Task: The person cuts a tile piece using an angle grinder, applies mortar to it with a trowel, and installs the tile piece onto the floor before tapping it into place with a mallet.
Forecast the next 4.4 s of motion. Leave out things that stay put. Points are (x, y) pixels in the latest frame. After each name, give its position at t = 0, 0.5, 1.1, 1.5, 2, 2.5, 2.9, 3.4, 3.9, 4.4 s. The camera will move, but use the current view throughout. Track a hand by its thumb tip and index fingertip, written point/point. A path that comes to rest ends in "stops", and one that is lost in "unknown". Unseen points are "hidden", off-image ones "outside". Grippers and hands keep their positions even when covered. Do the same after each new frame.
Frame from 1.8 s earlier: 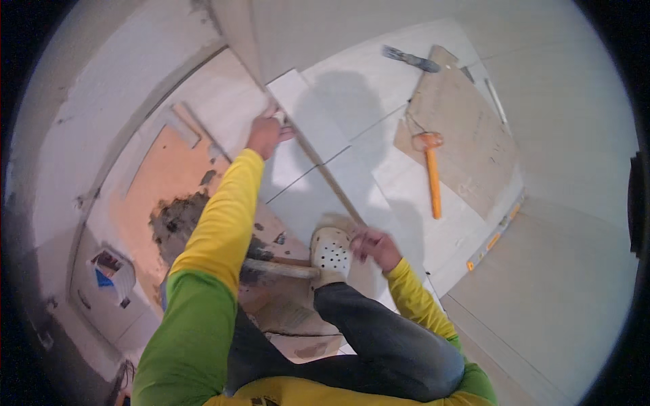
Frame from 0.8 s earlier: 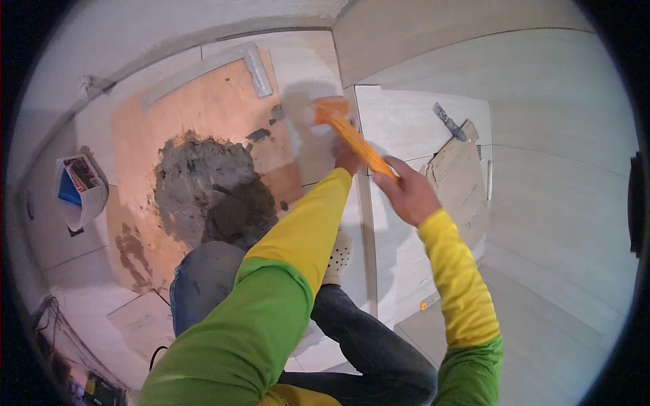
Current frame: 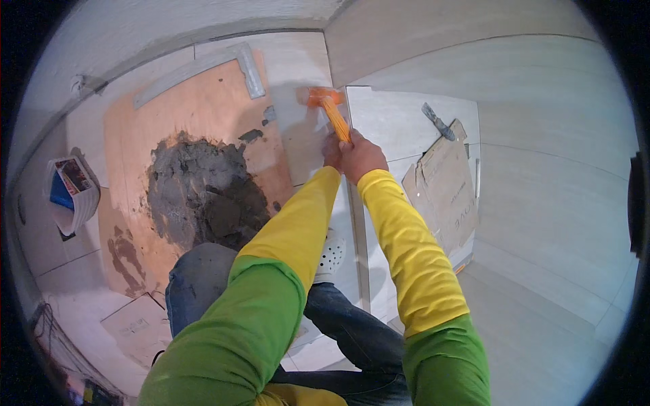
orange rubber mallet: (333, 113) (343, 115) (339, 119) (343, 121) (369, 221) (361, 197) (367, 192) (354, 179) (358, 171) (359, 175)
right hand: (340, 142)/(349, 125) (349, 143)/(359, 132) (345, 148)/(356, 136) (353, 160)/(362, 148) (375, 260)/(379, 245) (354, 232)/(359, 216) (357, 231)/(363, 215) (347, 218)/(350, 201) (347, 211)/(354, 193) (347, 216)/(352, 199)

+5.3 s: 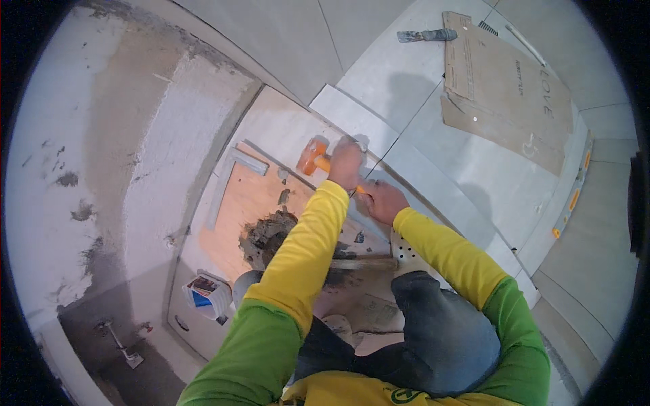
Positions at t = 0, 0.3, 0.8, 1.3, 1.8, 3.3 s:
orange rubber mallet: (325, 163) (320, 160) (319, 152) (319, 145) (319, 156) (350, 184)
left hand: (356, 160)/(360, 150) (361, 158)/(361, 152) (361, 156)/(358, 147) (359, 155)/(358, 149) (354, 154)/(354, 146) (335, 126)/(338, 122)
right hand: (364, 194)/(362, 182) (355, 189)/(359, 188) (351, 184)/(356, 183) (347, 182)/(352, 180) (355, 199)/(356, 185) (381, 213)/(383, 194)

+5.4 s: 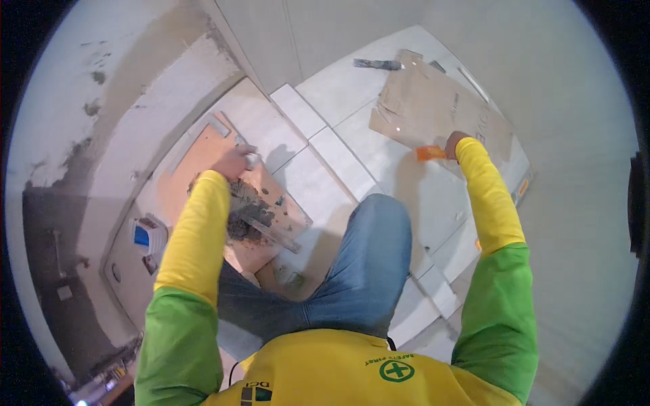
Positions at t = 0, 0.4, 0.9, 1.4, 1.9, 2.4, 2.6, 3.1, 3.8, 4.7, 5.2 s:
orange rubber mallet: (437, 153) (416, 140) (420, 139) (435, 155) (435, 155) (428, 151) (432, 150) (433, 154) (258, 125) (234, 151) (230, 145)
left hand: (241, 166)/(249, 156) (140, 211)/(142, 199) (183, 164)/(179, 152) (279, 136)/(276, 135) (284, 97)/(255, 103) (285, 97)/(258, 106) (285, 97)/(260, 106) (294, 105)/(268, 113) (305, 118)/(271, 118) (327, 116)/(324, 117) (329, 116)/(331, 119)
right hand: (440, 149)/(444, 144) (429, 130)/(427, 127) (428, 123)/(430, 120) (445, 156)/(446, 154) (449, 165)/(453, 159) (445, 158)/(445, 152) (446, 157)/(448, 149) (449, 162)/(451, 154) (278, 122)/(274, 116) (242, 138)/(233, 139) (238, 133)/(229, 134)

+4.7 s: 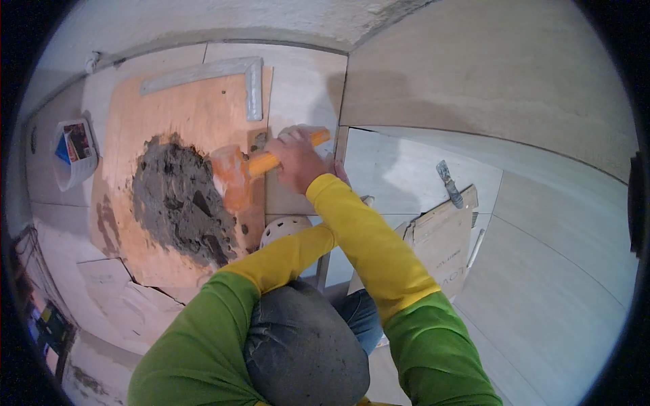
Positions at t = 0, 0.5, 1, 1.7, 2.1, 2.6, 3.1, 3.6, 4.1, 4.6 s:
orange rubber mallet: (260, 163) (263, 158) (270, 152) (374, 229) (394, 265) (398, 268) stops
left hand: (372, 204)/(369, 197) (372, 201)/(371, 201) (372, 203)/(370, 199) (356, 188)/(351, 167) (323, 152)/(327, 147) (326, 172)/(333, 164) (322, 176)/(332, 163) (319, 173)/(325, 162) (323, 175)/(328, 164) (330, 181)/(331, 177)
right hand: (283, 158)/(273, 147) (286, 153)/(275, 141) (289, 151)/(281, 138) (380, 243)/(388, 224) (392, 276)/(398, 268) (400, 275)/(402, 268) (401, 275)/(402, 267) (397, 271)/(399, 266) (400, 271)/(400, 266) (403, 273)/(404, 264)

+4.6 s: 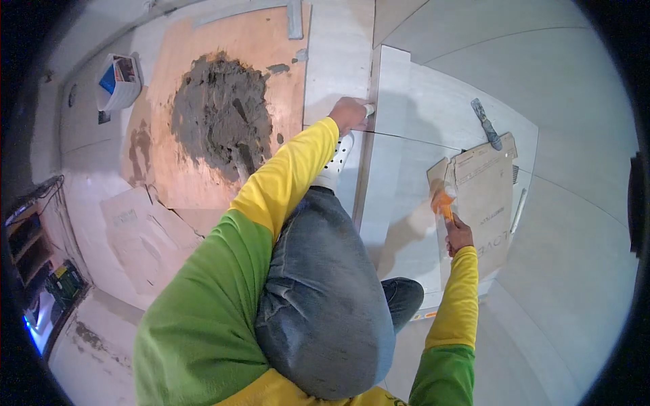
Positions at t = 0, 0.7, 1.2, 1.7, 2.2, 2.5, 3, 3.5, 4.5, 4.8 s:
left hand: (372, 106)/(372, 107) (377, 106)/(377, 106) (413, 84)/(379, 57) (407, 84)/(376, 54) (411, 88)/(377, 58) (402, 94)/(410, 70) (393, 91)/(408, 91) (383, 94)/(413, 93) (337, 58)/(339, 55) (369, 57)/(373, 53)

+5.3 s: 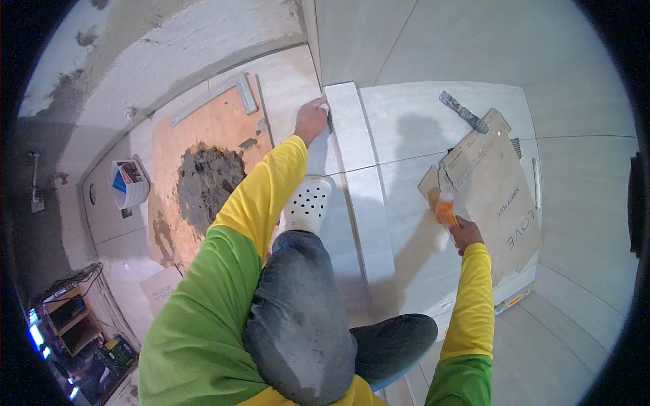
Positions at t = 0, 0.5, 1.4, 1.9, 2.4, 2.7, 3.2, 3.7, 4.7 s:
left hand: (325, 101)/(325, 94) (324, 99)/(325, 89) (338, 154)/(343, 142) (349, 171)/(354, 164) (309, 149)/(309, 140) (289, 144)/(291, 133) (357, 181)/(354, 179) (348, 168)/(346, 151) (249, 257)/(258, 237)
right hand: (451, 222)/(452, 221) (451, 221)/(452, 220) (452, 222)/(453, 217) (454, 223)/(455, 217) (452, 219)/(452, 217) (452, 216)/(454, 215) (454, 218)/(455, 215) (453, 219)/(455, 215) (434, 227)/(443, 221)

